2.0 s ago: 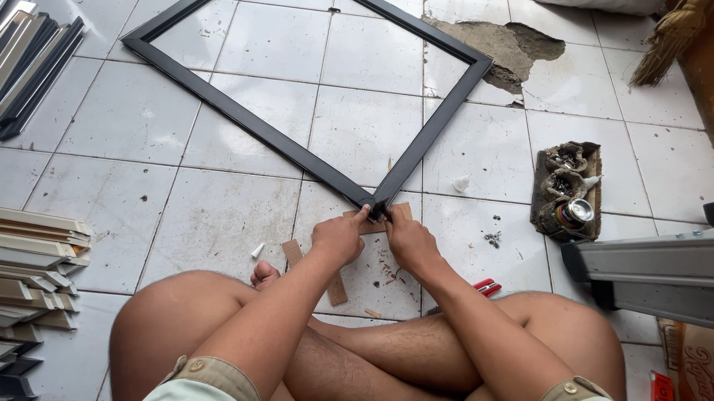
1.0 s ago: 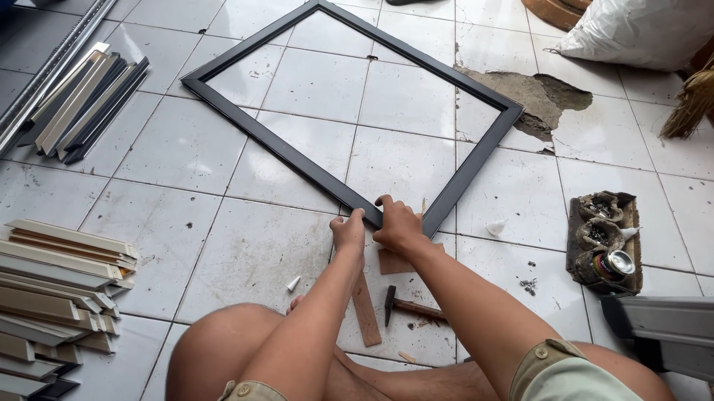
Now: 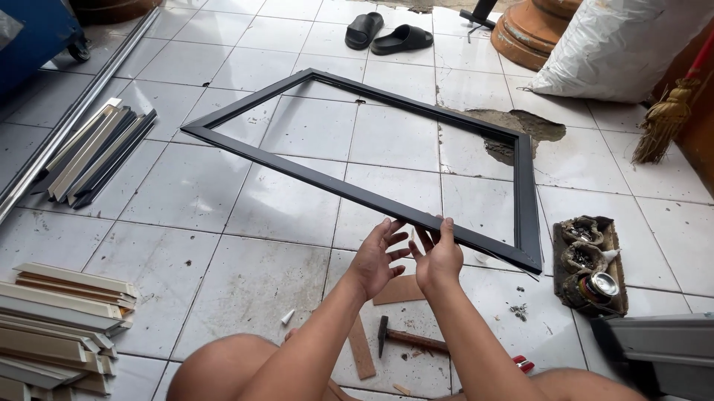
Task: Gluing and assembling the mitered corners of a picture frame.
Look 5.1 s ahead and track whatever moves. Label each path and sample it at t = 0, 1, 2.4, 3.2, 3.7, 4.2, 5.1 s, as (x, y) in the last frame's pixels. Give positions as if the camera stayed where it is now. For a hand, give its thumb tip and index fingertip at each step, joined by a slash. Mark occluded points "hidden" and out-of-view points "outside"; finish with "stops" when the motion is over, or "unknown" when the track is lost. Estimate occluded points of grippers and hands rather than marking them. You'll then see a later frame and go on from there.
black picture frame: (374, 150) (439, 160) (369, 150) (376, 144) (385, 144) (392, 158) (391, 148)
wide brown wooden shim: (399, 290) (399, 290) (399, 290) (390, 280) stops
left hand: (385, 219)/(402, 217) (230, 201)/(250, 189) (313, 202)/(315, 210) (363, 259)/(349, 261) (362, 256)/(354, 250) (384, 286)/(378, 281) (388, 304)/(379, 286)
right hand: (453, 220)/(440, 219) (589, 230)/(582, 225) (432, 201)/(422, 210) (404, 287)/(404, 265) (407, 282)/(408, 261) (512, 251)/(515, 269) (522, 290)/(523, 291)

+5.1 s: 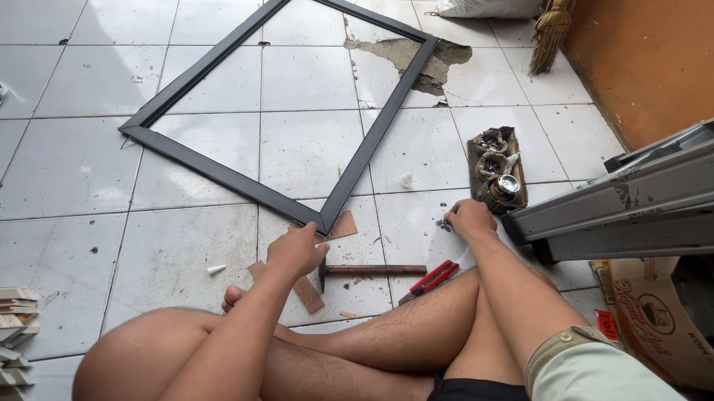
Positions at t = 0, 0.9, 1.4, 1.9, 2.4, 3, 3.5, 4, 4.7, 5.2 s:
small hammer with wooden handle: (369, 270) (369, 270) (369, 270) (369, 270) (369, 270) (369, 270) (369, 270) (369, 270) (369, 270) (372, 237)
left hand: (320, 246)/(311, 230) (319, 249)/(315, 223) (321, 250)/(315, 225) (322, 249)/(316, 222) (322, 248)/(316, 221) (324, 249)/(317, 222) (322, 251)/(315, 223) (322, 251)/(314, 223) (318, 246)/(313, 223) (302, 215)/(300, 227)
right hand: (452, 213)/(453, 215) (330, 204)/(321, 196) (325, 209)/(317, 184) (336, 212)/(331, 208) (339, 219)/(336, 212) (337, 196)/(334, 190) (323, 201)/(314, 195) (322, 206)/(311, 185) (326, 214)/(326, 206) (350, 244)/(353, 238)

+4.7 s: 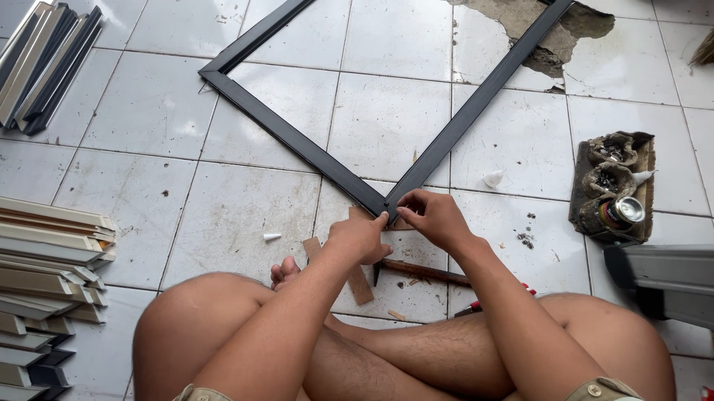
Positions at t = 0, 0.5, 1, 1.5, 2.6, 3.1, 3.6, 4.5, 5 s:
small hammer with wooden handle: (421, 271) (447, 249) (433, 212) (418, 211) (413, 217) (410, 219) (409, 220) (410, 275) (410, 275)
left hand: (385, 246)/(382, 217) (374, 212)/(369, 221) (392, 250)/(389, 215) (390, 248)/(393, 217) (389, 251)/(391, 216) (388, 251)/(390, 217) (388, 250)/(389, 217) (376, 229)/(375, 224) (375, 232)/(377, 208)
right hand: (401, 214)/(401, 205) (423, 255)/(426, 246) (442, 234)/(434, 199) (429, 231)/(416, 199) (426, 233)/(413, 202) (421, 238)/(408, 209) (422, 237)/(412, 212) (416, 225)/(409, 221) (409, 208)/(411, 206)

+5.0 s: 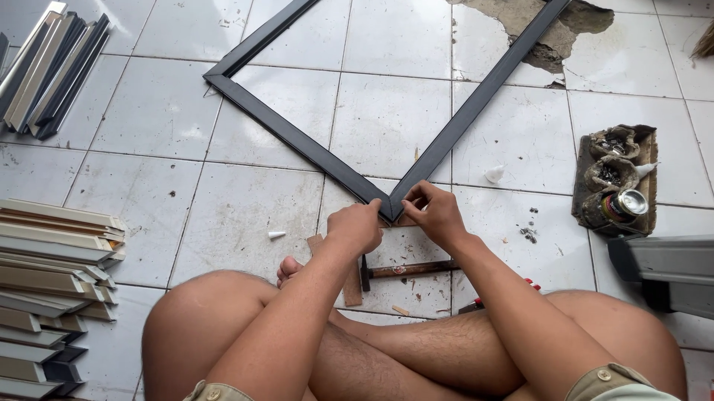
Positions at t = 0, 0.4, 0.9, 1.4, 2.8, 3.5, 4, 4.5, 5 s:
small hammer with wooden handle: (408, 270) (408, 270) (408, 270) (404, 276) (409, 225) (415, 214) (413, 219) (431, 229) (427, 269)
left hand: (372, 229)/(373, 206) (371, 233)/(371, 207) (372, 233)/(369, 208) (368, 235)/(368, 213) (377, 246)/(393, 223) (374, 247)/(392, 223) (373, 250)/(392, 227) (383, 254)/(389, 225) (387, 245)/(387, 227)
right hand: (405, 205)/(406, 202) (397, 207)/(392, 187) (397, 207)/(392, 179) (404, 294)/(400, 266) (421, 243)/(405, 211) (418, 237)/(406, 202) (419, 241)/(404, 210) (424, 246)/(432, 244) (475, 225)/(477, 224)

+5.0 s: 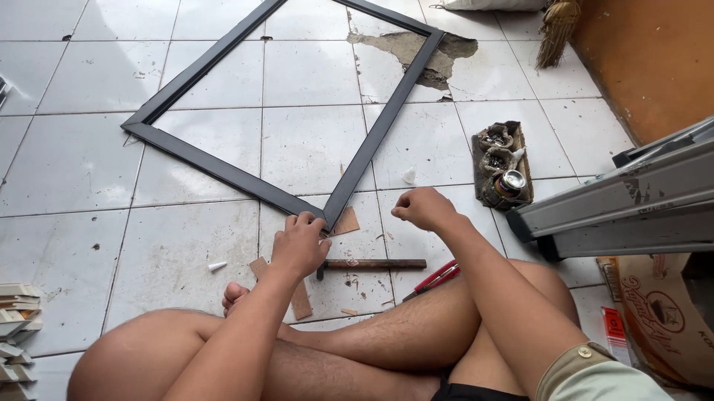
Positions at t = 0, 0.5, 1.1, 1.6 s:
left hand: (324, 241)/(322, 227) (333, 259)/(325, 224) (325, 244)/(313, 209) (320, 242)/(313, 211)
right hand: (397, 213)/(399, 212) (449, 212)/(446, 207) (395, 201)/(396, 196) (330, 208)/(320, 201)

